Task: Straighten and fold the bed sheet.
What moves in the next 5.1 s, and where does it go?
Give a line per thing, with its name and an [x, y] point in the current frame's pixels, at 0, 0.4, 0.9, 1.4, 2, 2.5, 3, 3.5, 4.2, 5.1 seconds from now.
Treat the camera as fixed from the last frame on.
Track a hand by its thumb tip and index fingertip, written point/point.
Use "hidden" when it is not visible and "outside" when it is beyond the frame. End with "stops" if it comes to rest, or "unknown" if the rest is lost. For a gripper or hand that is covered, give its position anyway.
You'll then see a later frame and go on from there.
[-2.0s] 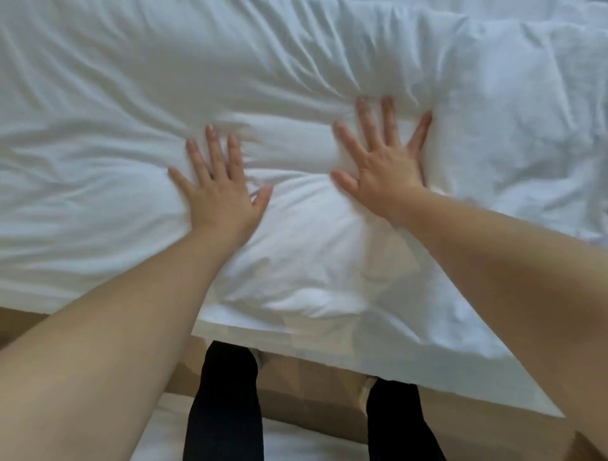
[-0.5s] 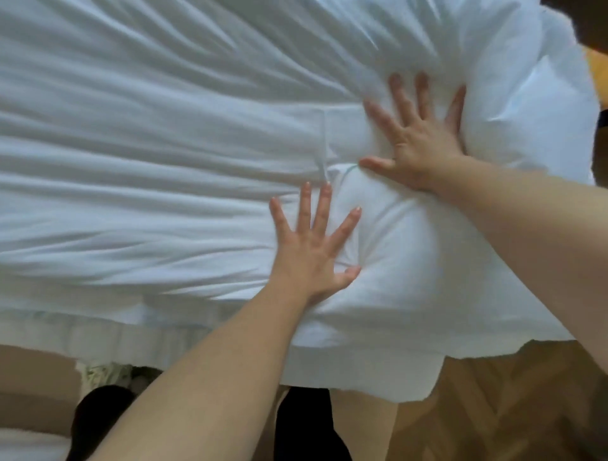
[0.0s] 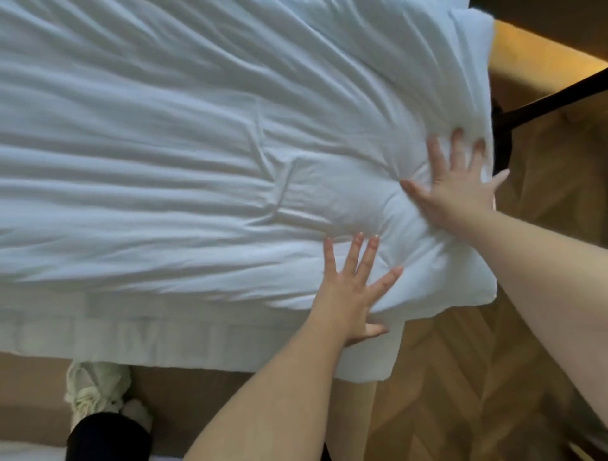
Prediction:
white quilt: [219, 152] [192, 130] [176, 131] [187, 127] outside outside outside outside outside outside
left hand: [385, 323]/[397, 261] [283, 307]/[332, 263] [226, 305]/[273, 261] [252, 310]/[270, 264] outside outside outside outside outside outside
right hand: [405, 180]/[434, 138] [414, 265]/[466, 285] [457, 262]/[433, 294] [461, 245]/[490, 252] outside outside outside outside outside outside

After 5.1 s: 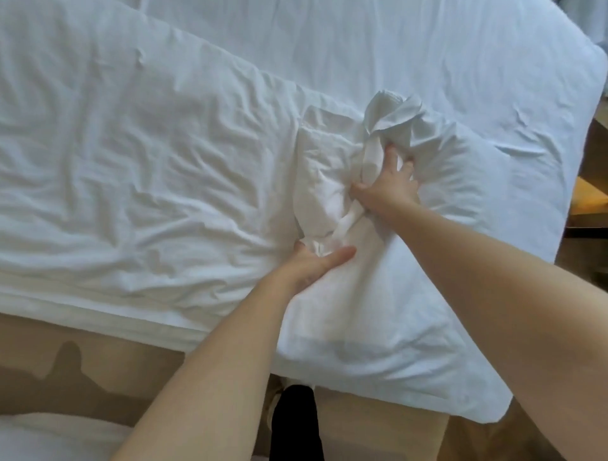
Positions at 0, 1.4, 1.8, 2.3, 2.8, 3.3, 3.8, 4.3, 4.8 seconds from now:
white quilt: [247, 200] [142, 177] [150, 170] [200, 186] [181, 196] [193, 187] [230, 204] [259, 199] [257, 203]
left hand: [361, 247]/[322, 242] [197, 234]/[199, 229] [171, 81]/[169, 97] [261, 102]/[243, 116] [218, 120]/[225, 149] [178, 69]/[167, 83] [303, 145]/[309, 103] [292, 183]/[283, 135] [279, 312]/[283, 270]
right hand: [355, 185]/[391, 145] [241, 36]/[225, 31] [273, 74]/[281, 97] [269, 140]/[274, 144] [289, 205]/[285, 209] [320, 190]/[328, 150] [320, 143]/[334, 106] [337, 193]/[350, 160] [319, 299]/[326, 265]

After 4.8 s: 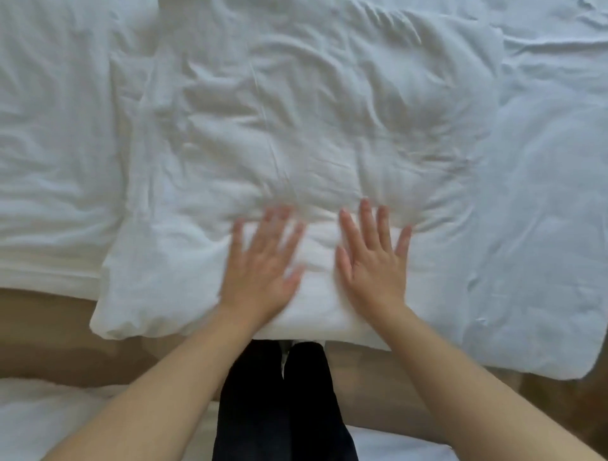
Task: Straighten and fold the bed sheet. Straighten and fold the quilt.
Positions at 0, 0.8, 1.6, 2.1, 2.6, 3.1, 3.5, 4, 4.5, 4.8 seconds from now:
white quilt: [257, 152] [200, 174] [106, 145] [104, 141] [102, 130] [209, 146] [158, 132] stops
left hand: [298, 266]/[297, 223] [144, 280]/[159, 298] [109, 294]/[115, 301] [71, 294]/[81, 295] [107, 201]/[96, 178] [214, 234]/[204, 184] [156, 358]/[155, 275] unknown
right hand: [340, 249]/[345, 212] [323, 285]/[333, 238] [262, 272]/[261, 225] [218, 227]/[190, 184] [228, 195]/[229, 147] [365, 242]/[380, 202] [392, 377]/[380, 306] unknown

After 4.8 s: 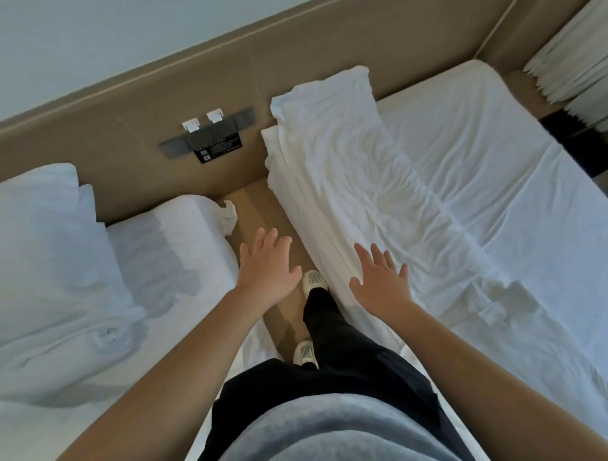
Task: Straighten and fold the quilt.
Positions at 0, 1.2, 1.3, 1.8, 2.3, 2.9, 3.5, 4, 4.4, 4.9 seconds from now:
white quilt: [418, 247] [354, 188] [353, 194] [352, 206] [433, 269] [437, 311] [420, 300] [412, 304] stops
left hand: [299, 261]/[290, 234] [287, 125]/[275, 135] [284, 125]/[275, 134] [317, 123]/[314, 126] [418, 210]/[414, 208] [427, 278]/[438, 279] [460, 260]/[469, 255] [471, 260]/[471, 257] [451, 258]/[465, 263] [469, 256]/[484, 258]
right hand: [354, 274]/[359, 240] [316, 156]/[326, 143] [312, 159]/[325, 147] [333, 78]/[344, 95] [447, 234]/[444, 226] [429, 304]/[431, 311] [448, 296]/[439, 302] [405, 321]/[405, 322] [433, 317]/[427, 311] [401, 317]/[391, 324]

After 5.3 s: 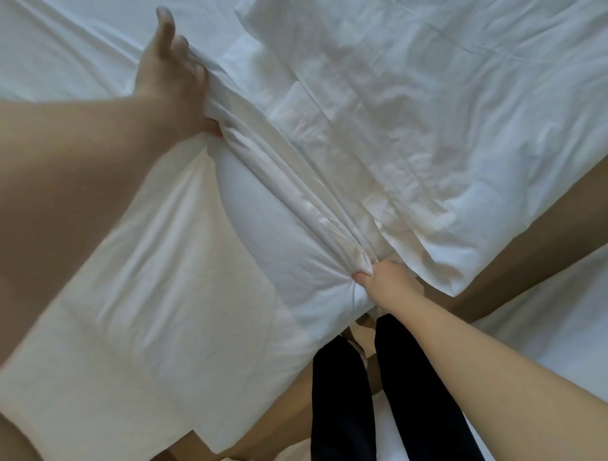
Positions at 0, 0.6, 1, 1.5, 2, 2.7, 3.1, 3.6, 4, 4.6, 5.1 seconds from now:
white quilt: [313, 181] [312, 154] [315, 160] [297, 183] [368, 113] [455, 41] outside [293, 258] [182, 295] [186, 287] [139, 281]
right hand: [355, 268]/[369, 279] [363, 169]/[350, 127] [355, 175]/[337, 138] [358, 184]/[329, 161] outside outside outside unknown

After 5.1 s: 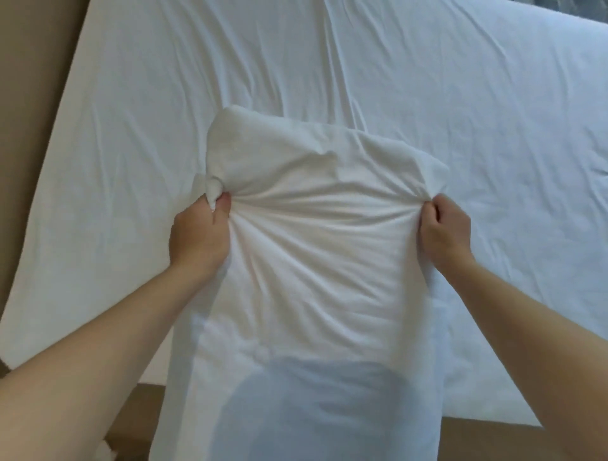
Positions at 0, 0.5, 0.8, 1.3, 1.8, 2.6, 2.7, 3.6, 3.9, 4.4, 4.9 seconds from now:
white quilt: [313, 285] [285, 277] [285, 278] [290, 269] [294, 280] [291, 277] [292, 277] [287, 287] stops
left hand: [216, 190]/[218, 211] [270, 218]/[256, 174] [253, 223]/[239, 188] [266, 223]/[249, 193] [264, 221]/[247, 191] [265, 305]/[246, 271] [265, 306]/[246, 271] [276, 356]/[249, 320] [291, 363]/[264, 329] [287, 363]/[254, 342] [312, 377]/[275, 373]
right hand: [430, 206]/[432, 222] [309, 223]/[318, 185] [296, 232]/[304, 194] [300, 232]/[305, 200] [301, 227]/[306, 197] [296, 306]/[303, 271] [297, 307]/[303, 272] [307, 328]/[303, 287] [310, 343]/[300, 303] [315, 343]/[288, 314] [311, 344]/[281, 323]

